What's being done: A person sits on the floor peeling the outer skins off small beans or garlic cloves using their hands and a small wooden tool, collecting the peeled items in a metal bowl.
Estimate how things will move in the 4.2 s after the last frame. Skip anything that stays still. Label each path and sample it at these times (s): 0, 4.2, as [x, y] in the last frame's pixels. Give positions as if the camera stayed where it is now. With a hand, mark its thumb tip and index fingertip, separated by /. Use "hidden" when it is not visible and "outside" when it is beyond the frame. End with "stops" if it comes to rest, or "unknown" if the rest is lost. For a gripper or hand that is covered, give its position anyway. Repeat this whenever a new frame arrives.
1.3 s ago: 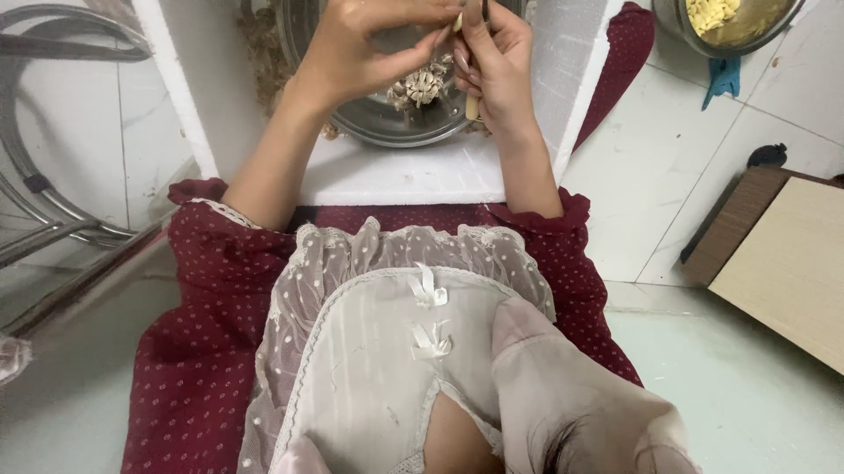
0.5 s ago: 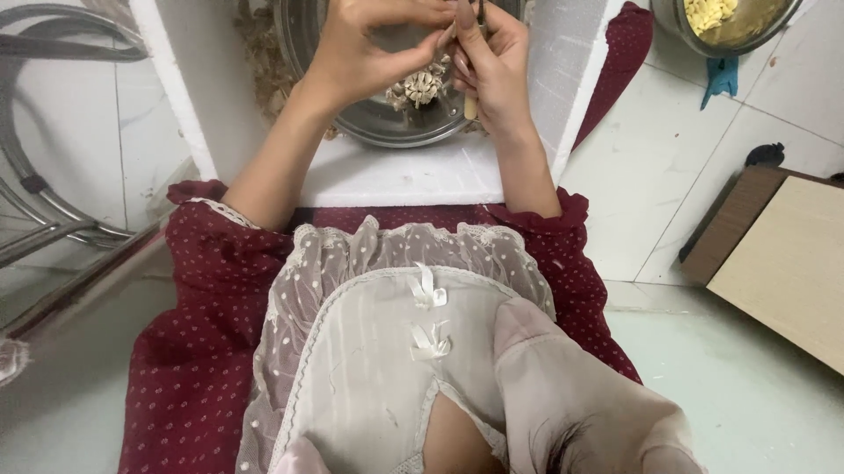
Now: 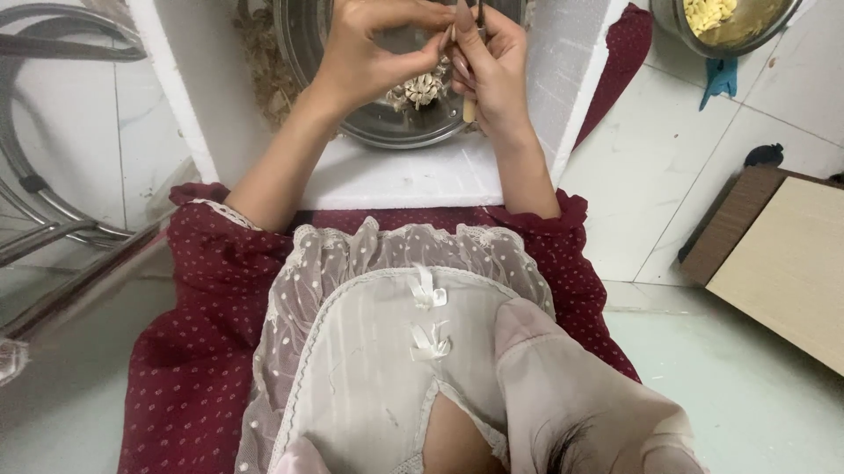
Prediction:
garlic clove: [450, 33] [430, 1]
right hand: [463, 11]/[456, 46] [441, 22]/outside

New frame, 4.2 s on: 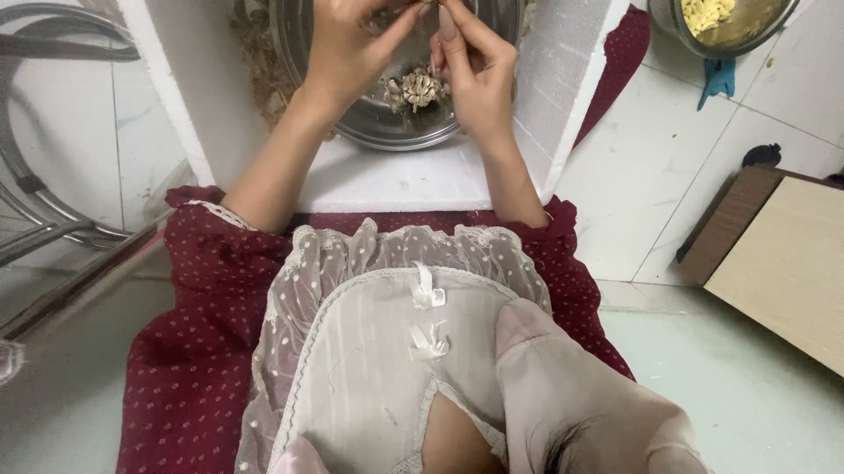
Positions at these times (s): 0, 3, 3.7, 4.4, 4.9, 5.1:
small knife with wooden handle: hidden [735, 65] [626, 40] [497, 10] [477, 13] [475, 15]
right hand: [441, 23]/outside [741, 6]/outside outside/[573, 6] outside [439, 0]/[440, 9] [437, 3]/[441, 17]

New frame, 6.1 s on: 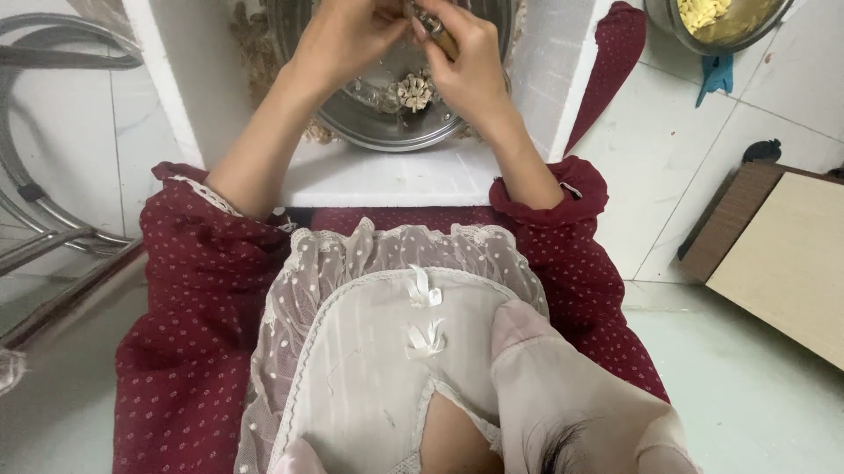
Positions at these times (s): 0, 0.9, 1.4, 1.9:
small knife with wooden handle: [440, 36] [439, 20] [447, 17] [447, 20]
left hand: [408, 23]/[412, 28] outside/[402, 20] outside/[409, 9] outside/[406, 44]
right hand: [425, 34]/outside [438, 18]/outside outside/[422, 11] [426, 5]/[426, 19]

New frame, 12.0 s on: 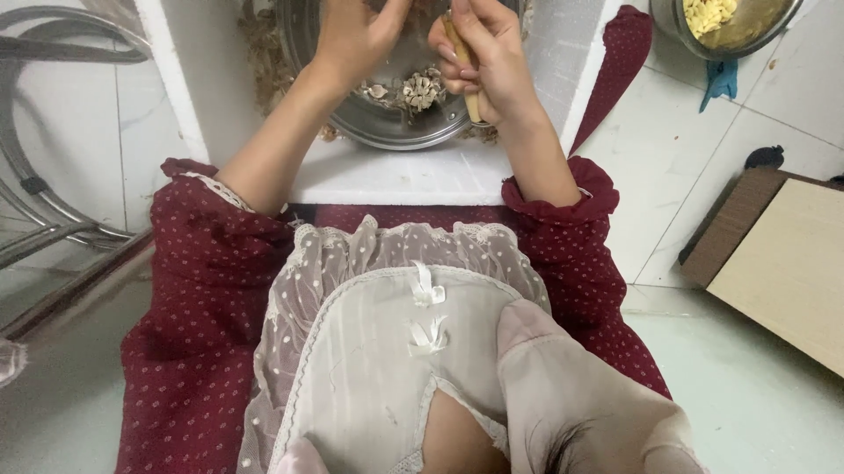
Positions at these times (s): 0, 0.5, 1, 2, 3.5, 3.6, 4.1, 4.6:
right hand: outside/[453, 29] [439, 5]/[431, 44] [439, 6]/[437, 46] [438, 7]/[416, 9] outside/[456, 38] outside/[456, 35] outside/[454, 34] outside/[449, 31]

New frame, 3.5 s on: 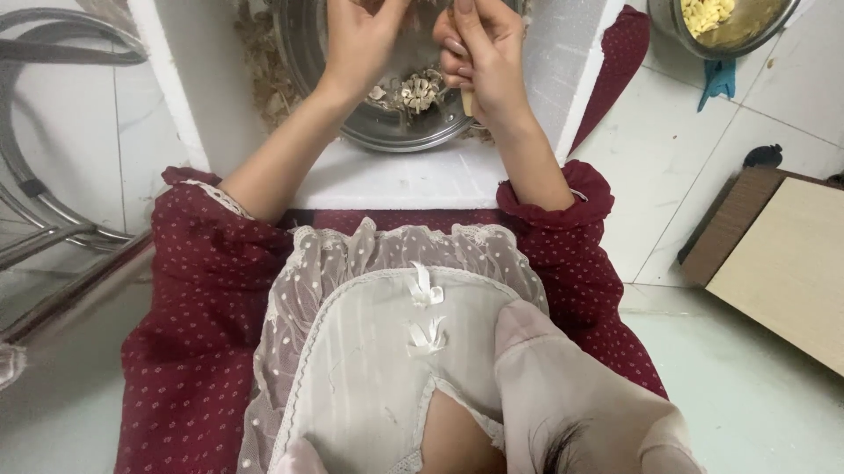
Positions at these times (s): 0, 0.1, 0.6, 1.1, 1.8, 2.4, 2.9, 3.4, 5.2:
small knife with wooden handle: [463, 66] [463, 66] [462, 66] [462, 66] hidden hidden [477, 27] [476, 22] [756, 51]
left hand: outside/[394, 7] outside/[394, 4] outside/[417, 16] outside/[415, 23] outside/[410, 26] outside/[410, 20] outside/[402, 23] outside/[432, 19] [387, 64]/[420, 48]
right hand: outside/[457, 39] outside/[456, 36] outside/[454, 35] [455, 1]/[449, 32] [453, 1]/[451, 38] outside/[450, 37] [440, 13]/[457, 22] outside outside/[818, 19]

